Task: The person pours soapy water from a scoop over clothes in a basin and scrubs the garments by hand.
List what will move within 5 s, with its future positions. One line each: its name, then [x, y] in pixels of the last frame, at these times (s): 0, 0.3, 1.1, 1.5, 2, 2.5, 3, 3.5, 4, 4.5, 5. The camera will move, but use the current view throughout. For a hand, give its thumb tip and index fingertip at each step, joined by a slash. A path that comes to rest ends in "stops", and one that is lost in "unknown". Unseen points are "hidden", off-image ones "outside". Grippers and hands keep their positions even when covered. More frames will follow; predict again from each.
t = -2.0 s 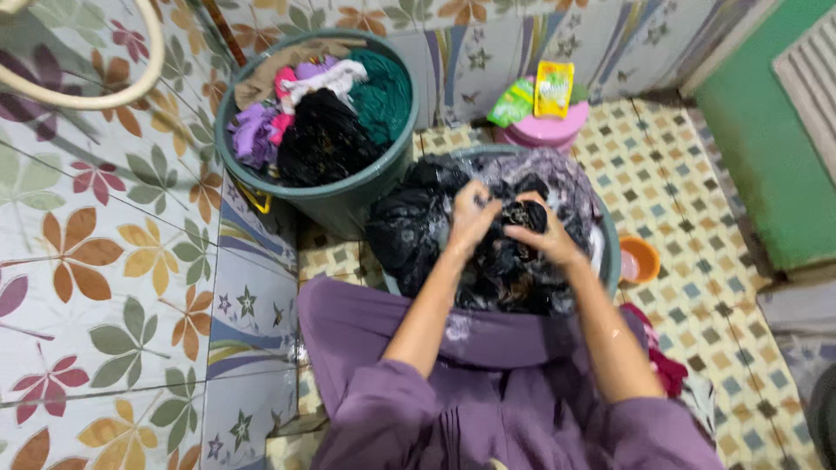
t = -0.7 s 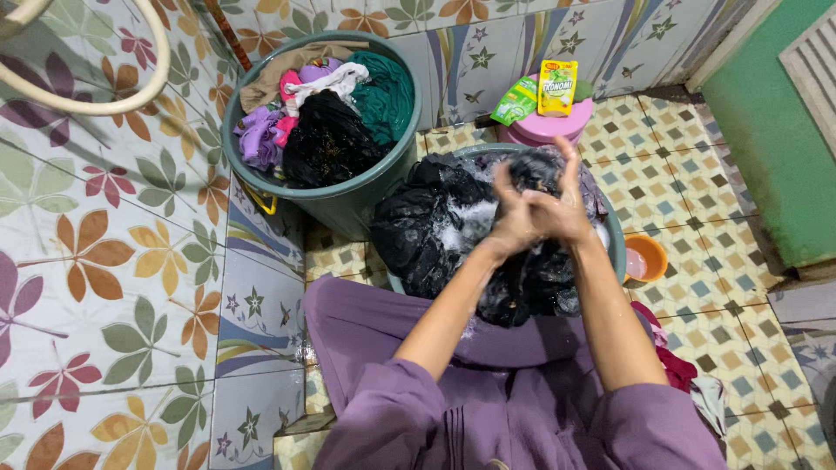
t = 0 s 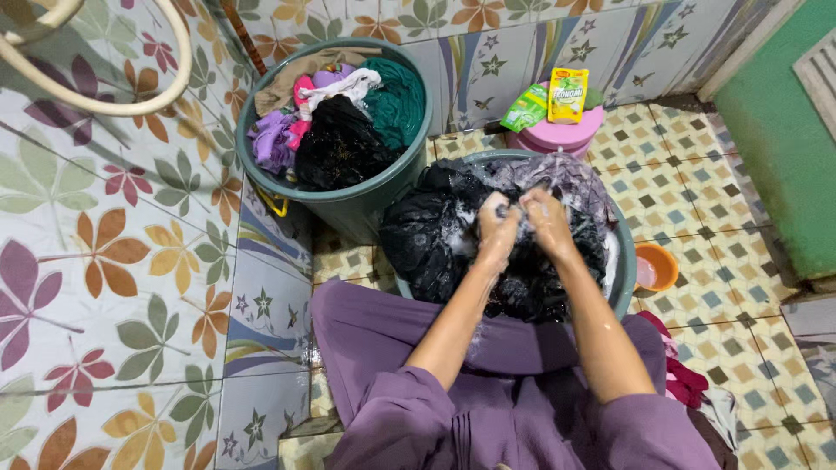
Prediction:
black garment with gold-brown pattern: [522, 251] [530, 242] [527, 232] [521, 248] [509, 253] [499, 276] [514, 253] [536, 251] [527, 276] [543, 280] [513, 277]
left hand: [517, 207]/[512, 207] [533, 204]/[487, 181] [521, 156]/[513, 150] [502, 235]/[500, 206] [491, 266]/[498, 233] [484, 263]/[493, 239] [473, 237]/[488, 224] [517, 201]/[497, 162] [508, 234]/[508, 230] [510, 243]/[550, 247] [504, 228]/[525, 227]
right hand: [524, 197]/[524, 194] [523, 205]/[519, 164] [522, 190]/[531, 146] [551, 237]/[557, 214] [518, 256]/[519, 235] [508, 243]/[506, 230] [538, 237]/[538, 224] [530, 198]/[531, 187] [511, 224]/[518, 222] [524, 278]/[532, 231] [489, 253]/[499, 242]

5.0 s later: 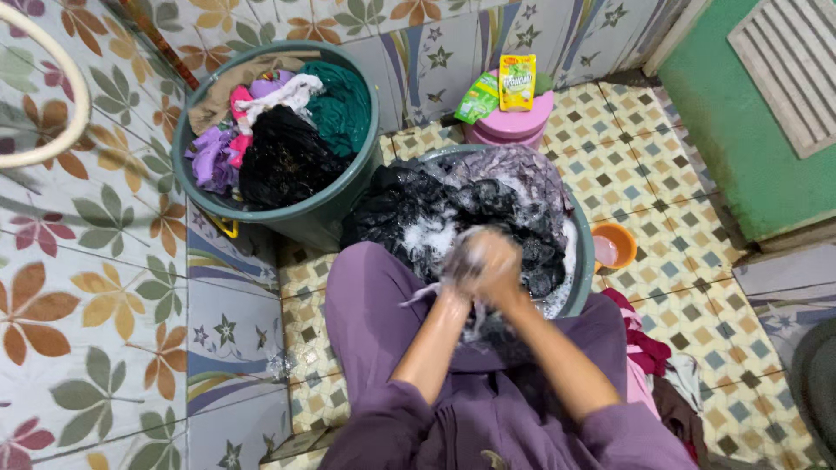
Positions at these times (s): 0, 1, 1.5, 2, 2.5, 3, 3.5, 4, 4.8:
black garment with gold-brown pattern: [481, 281] [468, 302] [508, 267] [470, 276] [501, 250] [506, 237] [506, 259] [499, 283] [490, 273]
left hand: [469, 230]/[490, 226] [475, 227]/[487, 227] [500, 239]/[477, 178] [454, 217]/[472, 212] [502, 207]/[489, 186] [498, 204]/[478, 175] [507, 233]/[481, 182] [477, 233]/[499, 217] [474, 218]/[498, 223]
right hand: [452, 261]/[461, 248] [448, 315]/[454, 278] [537, 223]/[509, 220] [463, 273]/[455, 234] [531, 198]/[511, 187] [499, 208]/[517, 177] [495, 211]/[514, 196] [490, 235]/[489, 235] [468, 277]/[480, 236]

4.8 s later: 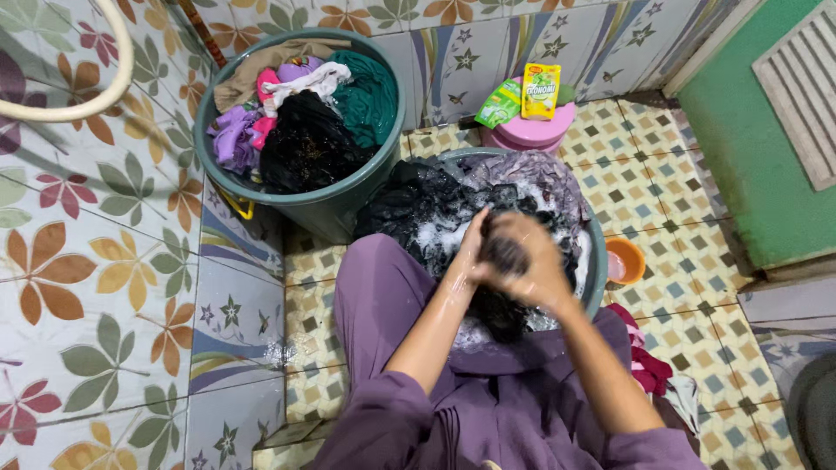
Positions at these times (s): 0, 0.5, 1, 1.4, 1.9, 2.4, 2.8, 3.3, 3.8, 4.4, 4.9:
black garment with gold-brown pattern: [500, 274] [506, 262] [485, 278] [514, 265] [491, 264] [512, 267] [510, 265] [507, 263] [519, 247] [511, 278] [513, 268]
left hand: [487, 218]/[508, 226] [502, 222]/[482, 196] [485, 216]/[488, 220] [516, 208]/[505, 209] [492, 218]/[487, 218] [514, 204]/[503, 202] [509, 211]/[505, 216] [501, 200]/[494, 211] [493, 195]/[464, 189] [508, 232]/[492, 230] [503, 213]/[488, 214]
right hand: [481, 275]/[497, 235] [515, 237]/[530, 204] [483, 264]/[476, 231] [517, 204]/[519, 206] [491, 249]/[485, 209] [528, 200]/[522, 199] [504, 231]/[494, 190] [512, 201]/[515, 198] [516, 199]/[521, 182] [511, 215]/[520, 210] [504, 252]/[516, 221]

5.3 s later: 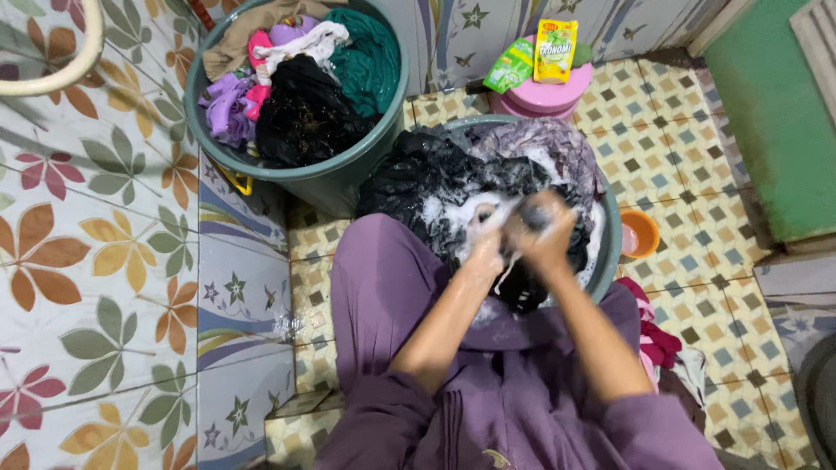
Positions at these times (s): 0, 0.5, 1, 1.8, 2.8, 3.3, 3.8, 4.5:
black garment with gold-brown pattern: [522, 255] [528, 266] [491, 274] [514, 251] [515, 237] [511, 252] [539, 235] [529, 255]
left hand: [507, 203]/[504, 211] [561, 235]/[519, 191] [496, 210]/[517, 208] [487, 205]/[511, 210] [486, 175]/[516, 182] [506, 181]/[496, 175] [501, 168]/[483, 157] [529, 211]/[501, 201]
right hand: [506, 215]/[517, 211] [526, 256]/[521, 217] [483, 277]/[492, 242] [519, 247]/[507, 194] [513, 215]/[507, 160] [516, 191]/[525, 180] [536, 183]/[525, 163] [542, 234]/[558, 178]

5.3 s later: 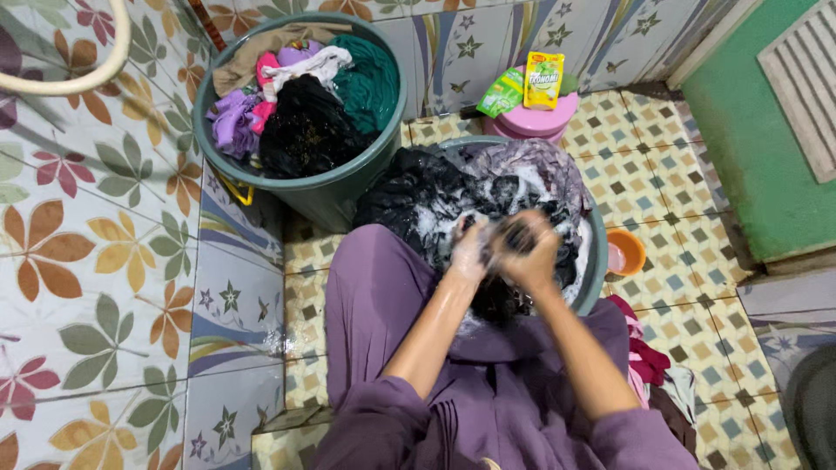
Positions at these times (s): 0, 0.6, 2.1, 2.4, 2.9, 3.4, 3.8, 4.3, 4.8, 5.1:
black garment with gold-brown pattern: [504, 264] [518, 268] [480, 274] [502, 258] [487, 262] [505, 246] [467, 135] [501, 264] [481, 247] [487, 260]
left hand: [491, 221]/[498, 222] [534, 246]/[514, 216] [484, 214]/[488, 219] [508, 201]/[495, 192] [462, 196]/[492, 202] [490, 170]/[500, 174] [433, 66]/[451, 70] [497, 280]/[474, 201] [489, 293]/[481, 231] [490, 291]/[478, 228]
right hand: [492, 239]/[504, 233] [517, 261]/[516, 229] [459, 260]/[475, 239] [523, 198]/[523, 194] [477, 260]/[472, 214] [516, 204]/[519, 189] [462, 286]/[486, 251] [514, 244]/[524, 218] [485, 283]/[490, 248] [483, 273]/[486, 250]

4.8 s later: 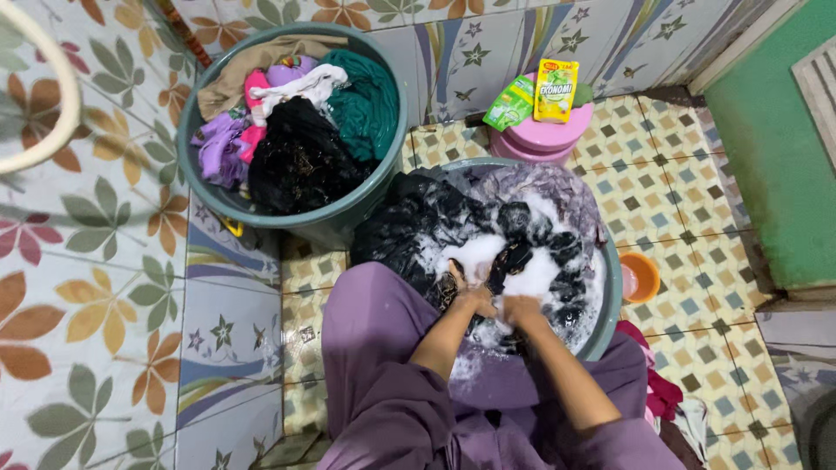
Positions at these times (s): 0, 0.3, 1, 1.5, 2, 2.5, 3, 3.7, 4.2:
black garment with gold-brown pattern: [494, 281] [500, 294] [546, 278] [523, 291] [491, 298] [490, 289] [506, 244] [525, 243] [484, 216]
left hand: [503, 336]/[494, 266] [503, 333]/[490, 261] [530, 281]/[483, 249] [485, 248]/[469, 218] [435, 281]/[461, 228] [439, 245]/[478, 237] [522, 255]/[518, 232] [563, 296]/[550, 286] [504, 276]/[508, 251]
right hand: [497, 318]/[502, 279] [494, 306]/[498, 280] [574, 306]/[584, 268] [555, 319]/[596, 266] [482, 308]/[495, 245] [479, 346]/[518, 285] [586, 219]/[553, 218] [464, 217]/[469, 193] [449, 170]/[459, 165]

